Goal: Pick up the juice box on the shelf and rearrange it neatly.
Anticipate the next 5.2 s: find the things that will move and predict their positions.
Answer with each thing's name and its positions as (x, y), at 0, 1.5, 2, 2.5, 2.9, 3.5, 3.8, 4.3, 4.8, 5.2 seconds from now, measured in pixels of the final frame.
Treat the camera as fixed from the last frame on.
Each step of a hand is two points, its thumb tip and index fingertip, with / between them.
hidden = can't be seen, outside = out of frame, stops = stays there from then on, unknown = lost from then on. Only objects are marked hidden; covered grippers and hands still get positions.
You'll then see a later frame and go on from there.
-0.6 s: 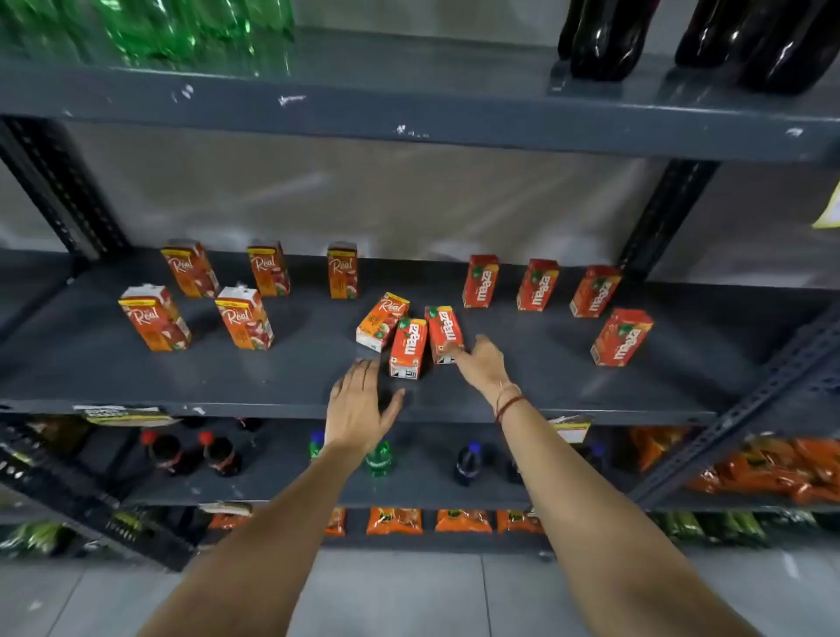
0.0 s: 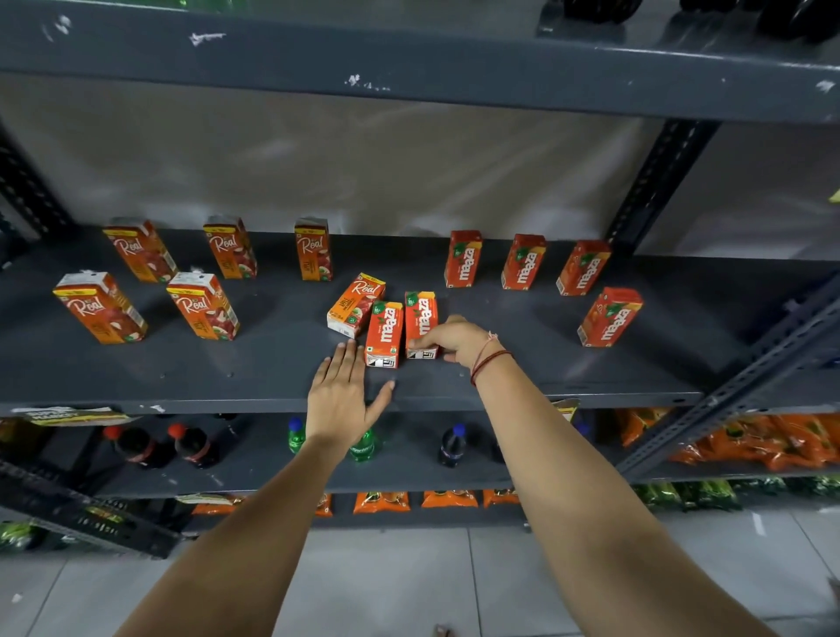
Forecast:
red Maaza juice box: (421, 323) (533, 310) (538, 314) stops
red Maaza juice box: (383, 334) (383, 334) (383, 334) (383, 334) (384, 334) (383, 327) (385, 328) (456, 304) (473, 314) (474, 312)
right hand: (404, 346)/(428, 331) (517, 342)/(540, 318) (528, 343)/(537, 315) (409, 340)/(421, 344) (365, 345)/(388, 341) (369, 356)/(392, 332) (370, 355)/(391, 332) (441, 335)/(467, 306) (460, 345)/(472, 316) (452, 341)/(460, 336)

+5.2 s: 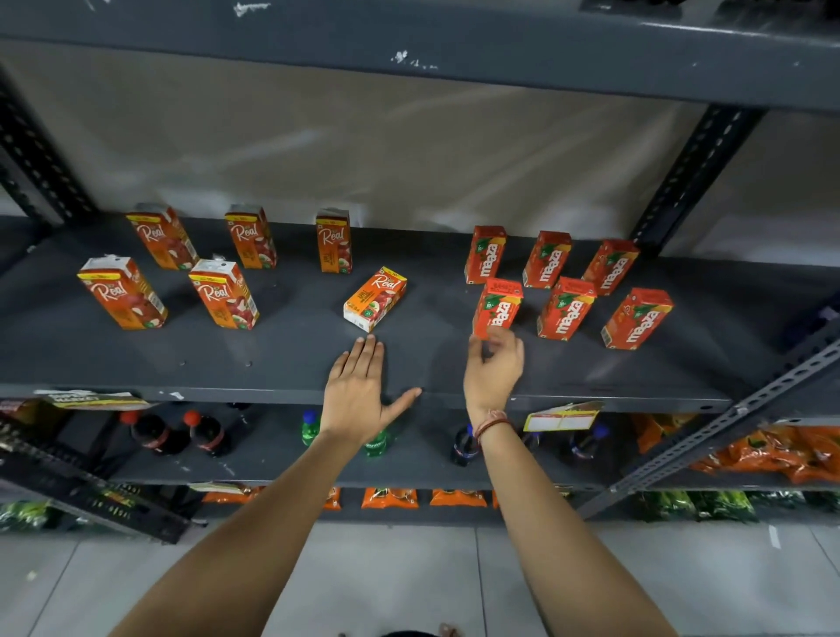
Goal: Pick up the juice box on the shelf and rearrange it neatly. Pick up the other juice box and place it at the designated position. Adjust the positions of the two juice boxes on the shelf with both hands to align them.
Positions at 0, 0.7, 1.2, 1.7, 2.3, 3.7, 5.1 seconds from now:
orange Real juice box: (375, 298) (373, 293) (343, 304) (341, 298) (321, 296) stops
left hand: (416, 384)/(376, 343) (314, 362)/(302, 344) (311, 364)/(302, 346) (311, 363)/(301, 344) (313, 361)/(301, 343) (346, 369)/(341, 355) (513, 337)/(486, 333)
right hand: (474, 337)/(483, 332) (344, 295)/(386, 302) (329, 329)/(351, 318) (329, 329)/(349, 308) (313, 323)/(335, 295) (397, 330)/(407, 315) (537, 338)/(567, 329)

